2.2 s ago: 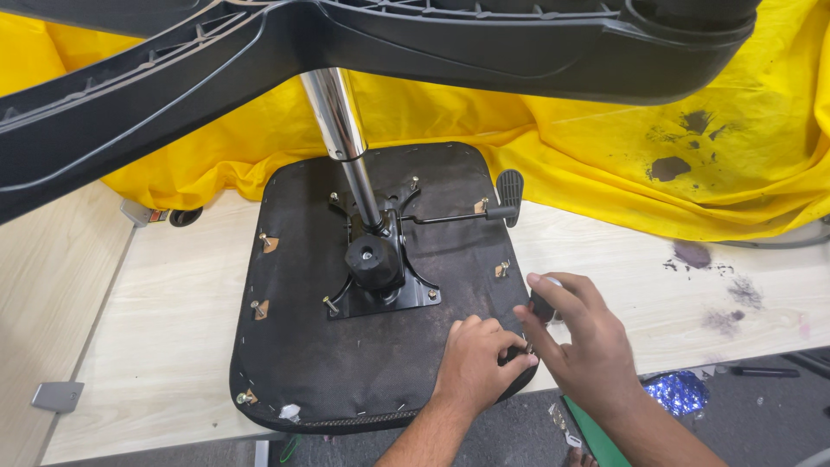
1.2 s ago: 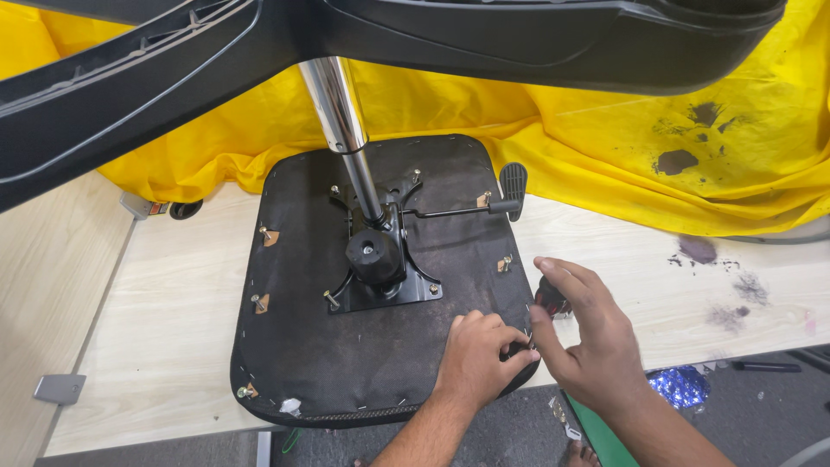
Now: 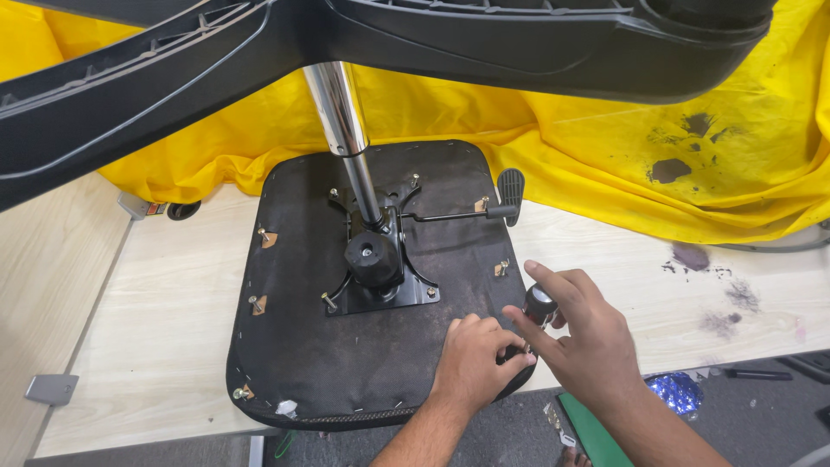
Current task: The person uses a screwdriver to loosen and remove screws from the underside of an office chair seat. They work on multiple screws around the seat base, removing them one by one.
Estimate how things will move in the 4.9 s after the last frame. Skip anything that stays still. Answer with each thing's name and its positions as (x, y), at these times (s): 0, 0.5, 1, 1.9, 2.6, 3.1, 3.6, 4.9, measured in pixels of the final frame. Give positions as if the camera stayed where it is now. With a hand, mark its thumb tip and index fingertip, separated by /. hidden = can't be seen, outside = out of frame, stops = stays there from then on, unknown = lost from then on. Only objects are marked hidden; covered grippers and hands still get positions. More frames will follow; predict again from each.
right hand: (512, 320)/(533, 261) (516, 314)/(528, 257) (521, 308)/(540, 254) (519, 312)/(536, 264) (547, 321)/(538, 273) (533, 318)/(536, 269) (538, 312)/(539, 268) (535, 349)/(520, 299)

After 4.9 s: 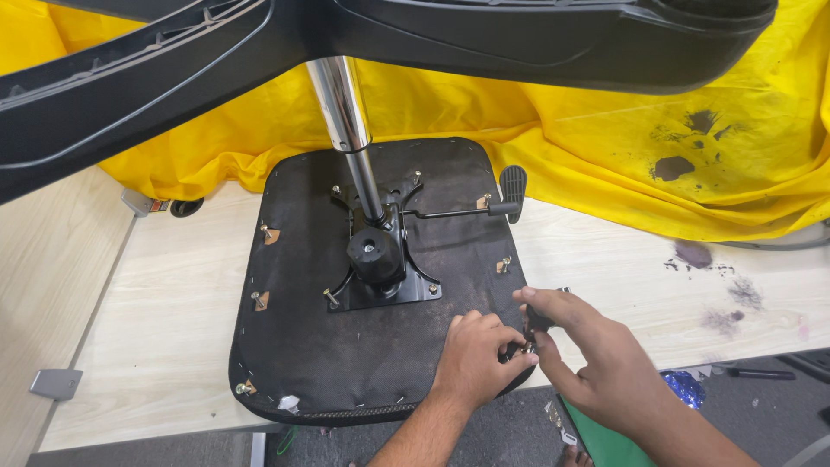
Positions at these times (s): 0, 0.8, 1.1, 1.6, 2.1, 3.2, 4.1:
black and red screwdriver: (536, 320) (555, 304) (546, 310) (552, 316) (548, 314) (548, 308) (542, 305)
right hand: (536, 344)/(522, 293) (539, 311)/(559, 262) (547, 328)/(551, 279) (533, 325)/(551, 270) (530, 322)/(547, 271) (530, 316)/(544, 265) (544, 318)/(544, 268)

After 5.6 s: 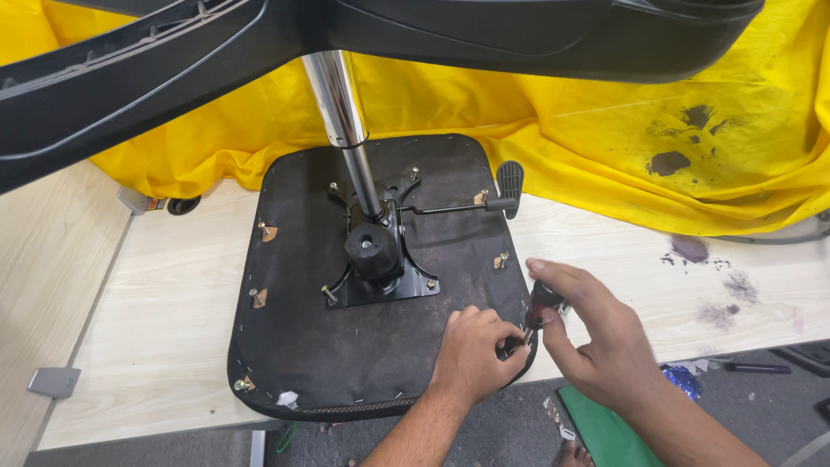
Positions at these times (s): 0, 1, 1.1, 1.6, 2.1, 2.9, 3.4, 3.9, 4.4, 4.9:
right hand: (542, 318)/(535, 265) (537, 314)/(544, 259) (547, 316)/(541, 258) (526, 314)/(537, 257) (528, 317)/(545, 272) (531, 309)/(548, 258) (540, 319)/(547, 267) (550, 319)/(556, 263) (528, 319)/(541, 257) (542, 315)/(540, 261)

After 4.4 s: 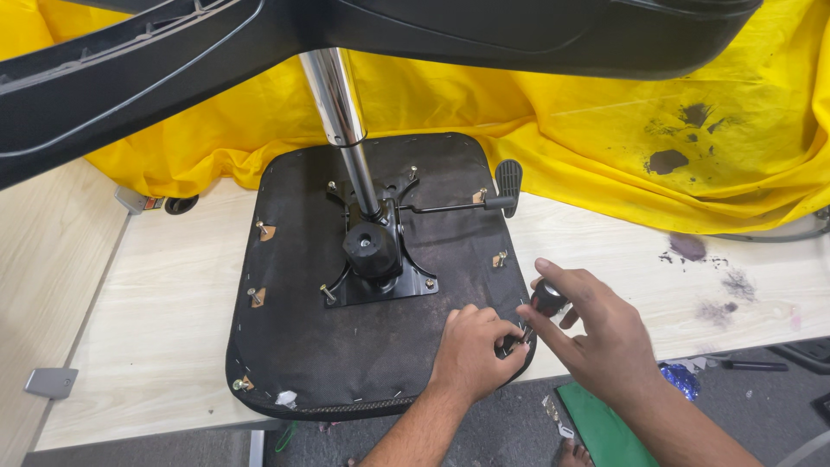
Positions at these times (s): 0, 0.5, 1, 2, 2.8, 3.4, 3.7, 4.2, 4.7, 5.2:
right hand: (525, 317)/(538, 256) (539, 314)/(537, 259) (527, 316)/(532, 264) (540, 313)/(543, 258) (521, 310)/(534, 259) (534, 304)/(540, 254) (538, 306)/(534, 255) (524, 312)/(534, 250) (531, 303)/(533, 255) (530, 306)/(535, 250)

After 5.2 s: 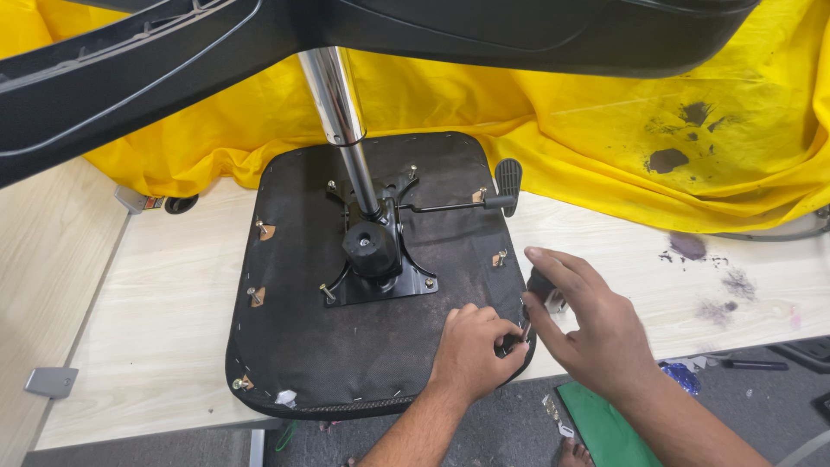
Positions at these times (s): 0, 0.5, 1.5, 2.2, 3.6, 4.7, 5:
black and red screwdriver: (537, 291) (549, 303) (544, 301) (541, 300) (543, 290) (554, 299) (544, 289)

